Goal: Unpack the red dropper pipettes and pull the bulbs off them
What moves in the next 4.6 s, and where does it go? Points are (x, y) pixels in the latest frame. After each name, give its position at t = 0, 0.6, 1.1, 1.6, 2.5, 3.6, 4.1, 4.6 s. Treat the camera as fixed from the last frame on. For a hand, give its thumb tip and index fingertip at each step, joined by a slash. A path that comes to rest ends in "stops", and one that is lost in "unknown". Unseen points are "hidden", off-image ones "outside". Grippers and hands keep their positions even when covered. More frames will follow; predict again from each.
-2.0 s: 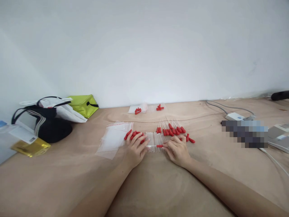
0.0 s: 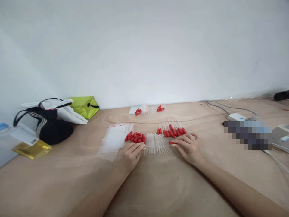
red rubber bulb: (172, 143) (188, 136) hidden hidden hidden hidden hidden hidden
clear glass pipette tube: (149, 146) (148, 138) hidden hidden hidden hidden hidden hidden
red rubber bulb: hidden hidden hidden hidden (170, 139) (161, 152) (162, 154) (164, 154)
clear glass pipette tube: hidden hidden hidden hidden (162, 134) (154, 152) stops
left hand: (142, 148)/(145, 146) (145, 140)/(148, 137) (159, 146)/(154, 143) (161, 159)/(156, 144) (158, 149)/(152, 135) (152, 151)/(151, 154) stops
right hand: (176, 143)/(173, 143) (189, 135)/(190, 136) (186, 136)/(187, 139) (180, 131)/(181, 131) (174, 142)/(172, 141) (162, 153)/(161, 152) (164, 154)/(163, 156) (165, 155)/(165, 157)

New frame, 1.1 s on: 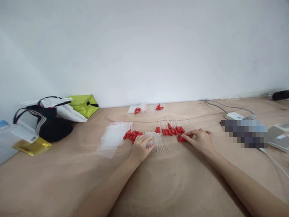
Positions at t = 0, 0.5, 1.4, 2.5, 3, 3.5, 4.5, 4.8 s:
red rubber bulb: hidden hidden (167, 138) (158, 150) (159, 152) (161, 152) (181, 134) hidden
clear glass pipette tube: hidden hidden (160, 133) (152, 150) (153, 152) (153, 151) (148, 139) hidden
left hand: (156, 144)/(152, 141) (159, 157)/(154, 143) (155, 147)/(150, 134) (149, 149)/(148, 152) (149, 150)/(149, 152) (149, 149)/(150, 152) (148, 143)/(151, 139) (155, 152)/(154, 142)
right hand: (183, 135)/(185, 137) (178, 130)/(179, 130) (171, 141)/(170, 140) (159, 151)/(159, 150) (161, 152)/(161, 154) (162, 153)/(162, 154) (181, 132)/(181, 134) (182, 130)/(182, 131)

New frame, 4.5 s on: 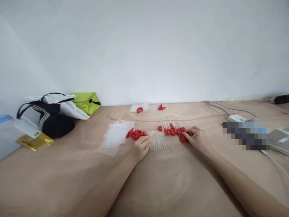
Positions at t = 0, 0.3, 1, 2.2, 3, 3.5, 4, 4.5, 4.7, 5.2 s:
red rubber bulb: hidden hidden (183, 134) (159, 145) (159, 149) (164, 145) (185, 129) hidden hidden hidden
clear glass pipette tube: hidden hidden hidden (154, 145) (154, 149) (151, 145) (148, 134) hidden hidden hidden
left hand: (150, 142)/(154, 138) (157, 151)/(156, 141) (157, 154)/(156, 137) (153, 146)/(156, 145) (153, 148)/(157, 148) (148, 146)/(151, 146) (144, 139)/(150, 131) (151, 141)/(155, 140) (155, 145)/(156, 142) (158, 154)/(157, 143)
right hand: (184, 132)/(184, 134) (184, 130)/(185, 131) (180, 133)/(181, 135) (161, 146)/(159, 145) (162, 149)/(161, 150) (166, 146)/(163, 146) (186, 130)/(186, 128) (180, 135)/(185, 138) (179, 136)/(183, 137) (176, 135)/(180, 136)

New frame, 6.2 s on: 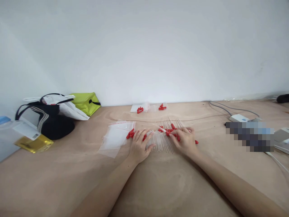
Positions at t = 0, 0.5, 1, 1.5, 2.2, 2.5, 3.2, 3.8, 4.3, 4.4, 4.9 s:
red rubber bulb: (168, 133) (162, 145) (162, 146) (166, 144) (189, 132) hidden hidden hidden hidden hidden hidden
clear glass pipette tube: (162, 128) (156, 145) (156, 146) (154, 144) (148, 135) hidden hidden hidden hidden hidden hidden
red rubber bulb: hidden hidden hidden hidden hidden hidden hidden (187, 129) (164, 142) (162, 144) (161, 147)
clear glass pipette tube: hidden hidden hidden hidden hidden hidden hidden (182, 124) (156, 141) (155, 143) (155, 147)
left hand: (155, 144)/(154, 133) (155, 144)/(155, 145) (152, 145)/(153, 147) (148, 143)/(150, 145) (145, 138)/(149, 134) (149, 142)/(152, 142) (157, 151)/(154, 142) (157, 153)/(156, 141) (149, 142)/(153, 135) (151, 143)/(154, 140) (151, 146)/(154, 148)
right hand: (172, 135)/(172, 136) (162, 146)/(161, 143) (165, 146)/(163, 147) (171, 144)/(168, 145) (189, 131)/(191, 132) (192, 130)/(194, 133) (192, 128)/(194, 134) (185, 128)/(188, 132) (164, 142)/(166, 144) (163, 145)/(164, 146) (163, 147)/(163, 147)

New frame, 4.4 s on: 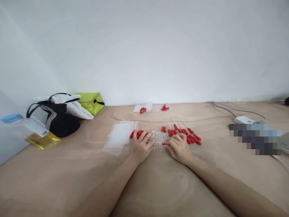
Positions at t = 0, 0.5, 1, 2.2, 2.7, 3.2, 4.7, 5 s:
red rubber bulb: hidden hidden hidden hidden (176, 126) (173, 137) (181, 131) (189, 126)
clear glass pipette tube: hidden hidden hidden hidden (173, 121) (163, 133) (155, 142) (154, 133)
left hand: (154, 142)/(157, 139) (154, 145)/(156, 147) (155, 146)/(156, 148) (160, 148)/(159, 140) (162, 153)/(158, 137) (158, 145)/(155, 131) (150, 143)/(154, 140) (151, 139)/(157, 133)
right hand: (165, 144)/(167, 146) (165, 146)/(166, 147) (168, 148)/(168, 149) (186, 125)/(187, 127) (176, 125)/(178, 127) (177, 138)/(177, 140) (184, 134)/(181, 132) (192, 129)/(192, 126)

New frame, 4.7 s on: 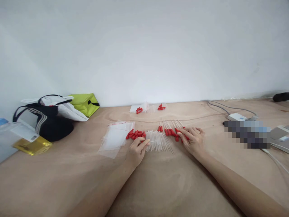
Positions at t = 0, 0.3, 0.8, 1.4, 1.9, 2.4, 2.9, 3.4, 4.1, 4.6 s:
red rubber bulb: (177, 131) (185, 125) hidden hidden hidden hidden hidden hidden hidden hidden
clear glass pipette tube: (152, 142) (150, 134) hidden hidden hidden hidden hidden hidden hidden hidden
clear glass pipette tube: hidden hidden (169, 146) (171, 151) (185, 160) (163, 133) hidden hidden hidden hidden
glass dropper with red bulb: hidden hidden hidden hidden hidden hidden (180, 119) (157, 142) (155, 146) (157, 156)
left hand: (147, 144)/(150, 140) (147, 139)/(153, 133) (169, 148)/(170, 141) (164, 158)/(160, 149) (186, 163)/(181, 161) (163, 137)/(164, 134) (164, 136)/(162, 134) (151, 150)/(153, 143) (150, 147)/(152, 146) (150, 156)/(151, 159)
right hand: (181, 133)/(177, 131) (189, 128)/(188, 125) (185, 132)/(188, 134) (187, 126)/(191, 129) (182, 128)/(186, 131) (183, 126)/(185, 130) (180, 121)/(181, 123) (163, 147)/(161, 144) (164, 147)/(162, 146) (165, 155)/(164, 156)

